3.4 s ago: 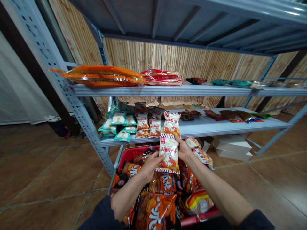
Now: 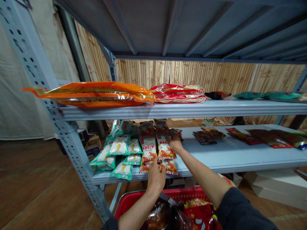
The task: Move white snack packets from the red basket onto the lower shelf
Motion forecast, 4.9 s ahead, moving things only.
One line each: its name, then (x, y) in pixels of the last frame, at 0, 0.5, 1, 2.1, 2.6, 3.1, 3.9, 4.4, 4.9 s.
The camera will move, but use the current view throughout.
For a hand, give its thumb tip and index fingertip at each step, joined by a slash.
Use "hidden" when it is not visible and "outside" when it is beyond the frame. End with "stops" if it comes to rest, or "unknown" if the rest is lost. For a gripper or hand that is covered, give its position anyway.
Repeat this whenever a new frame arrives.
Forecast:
white twin-pack of shrimp snacks: (164, 141) (164, 141) (164, 141) (165, 142) (165, 143) (166, 142) (169, 144) stops
white twin-pack of shrimp snacks: (252, 224) (252, 224) (252, 224) (252, 224) (252, 224) (252, 224) (252, 224) (252, 224) (246, 216)
left hand: (164, 169)/(159, 159) (171, 174)/(172, 166) (173, 170)/(173, 164) (166, 167)/(172, 161) (163, 165)/(169, 157) (163, 165)/(168, 160) outside outside outside

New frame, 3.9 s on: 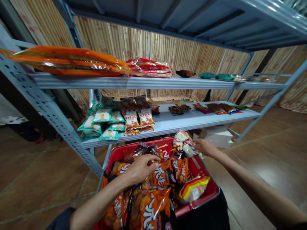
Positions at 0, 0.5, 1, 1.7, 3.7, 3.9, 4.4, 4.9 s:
white twin-pack of shrimp snacks: (181, 140) (181, 140) (180, 140) (181, 111) (149, 155) (152, 151) (161, 156) (161, 157)
left hand: (157, 164)/(162, 162) (156, 177)/(159, 172) (154, 180)/(156, 177) (161, 159)/(162, 153) (132, 157)/(134, 160) (134, 154)/(135, 159) (143, 166)/(143, 166) (146, 174)/(145, 175)
right hand: (194, 147)/(191, 144) (188, 132)/(190, 138) (190, 134)/(188, 139) (193, 101)/(190, 98) (167, 153)/(163, 155) (163, 148)/(163, 147) (173, 147)/(171, 143) (171, 149)/(170, 140)

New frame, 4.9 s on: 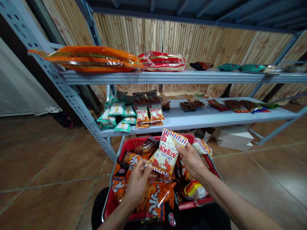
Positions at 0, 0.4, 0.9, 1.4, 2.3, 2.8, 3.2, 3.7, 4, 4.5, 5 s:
white twin-pack of shrimp snacks: (167, 152) (168, 158) (166, 162) (169, 158) (165, 159) (165, 157) (164, 157) (164, 155) (164, 156) (166, 156) (167, 156)
left hand: (152, 165)/(152, 167) (165, 162)/(164, 154) (157, 148)/(164, 148) (164, 147)/(164, 140) (162, 148)/(160, 137) (160, 136)/(162, 131) (157, 119)/(158, 120) (154, 117)/(154, 119) (153, 117)/(152, 120) (159, 123)/(161, 124) (157, 127)/(160, 127)
right hand: (178, 145)/(177, 136) (178, 152)/(176, 142) (170, 164)/(168, 149) (181, 142)/(174, 138) (172, 117)/(172, 116) (173, 116)/(172, 115) (171, 116)/(169, 113) (166, 139)/(164, 130) (166, 140)/(163, 131) (169, 139)/(166, 132) (170, 138)/(166, 130)

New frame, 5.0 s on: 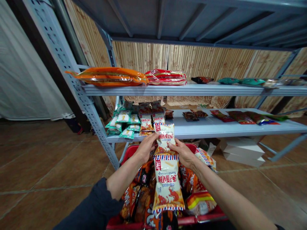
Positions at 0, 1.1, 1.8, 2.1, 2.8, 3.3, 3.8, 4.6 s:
white twin-pack of shrimp snacks: (166, 163) (166, 162) (165, 160) (166, 160) (166, 159) (168, 158) stops
left hand: (159, 134)/(161, 135) (160, 149)/(164, 148) (159, 149)/(161, 147) (159, 151)/(163, 150) (159, 148)/(162, 148) (159, 150)/(162, 149) (158, 149)/(161, 151) (161, 150)/(165, 148)
right hand: (170, 145)/(167, 138) (171, 136)/(170, 136) (167, 141)/(169, 133) (168, 140)/(169, 134) (171, 147)/(171, 139) stops

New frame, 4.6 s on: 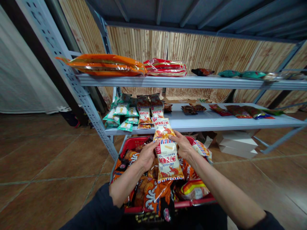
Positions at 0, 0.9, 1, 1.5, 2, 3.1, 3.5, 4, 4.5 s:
left hand: (160, 141)/(163, 139) (161, 136)/(164, 137) (164, 138)/(166, 138) (158, 134)/(159, 135) (158, 134)/(160, 135) (158, 137)/(159, 137) (160, 136)/(161, 137) (163, 140)/(164, 139) (168, 146)/(169, 145)
right hand: (169, 136)/(171, 130) (174, 147)/(170, 141) (173, 147)/(170, 141) (178, 160)/(175, 150) (177, 164)/(177, 160) (177, 162)/(172, 155) (176, 164)/(171, 157) (177, 148)/(170, 148) (172, 140)/(169, 139)

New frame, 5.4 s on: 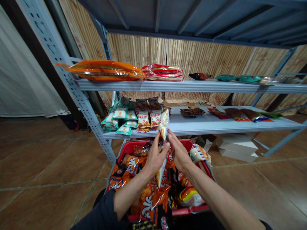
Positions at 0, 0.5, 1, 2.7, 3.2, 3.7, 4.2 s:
white twin-pack of shrimp snacks: (163, 144) (156, 147) (160, 149) (162, 148) (162, 141) (161, 136) (161, 138)
left hand: (169, 146)/(163, 133) (153, 142)/(153, 135) (156, 141)/(157, 138) (160, 140)/(161, 138) (155, 133)/(157, 132) (152, 129)/(156, 127) (153, 131)/(157, 129)

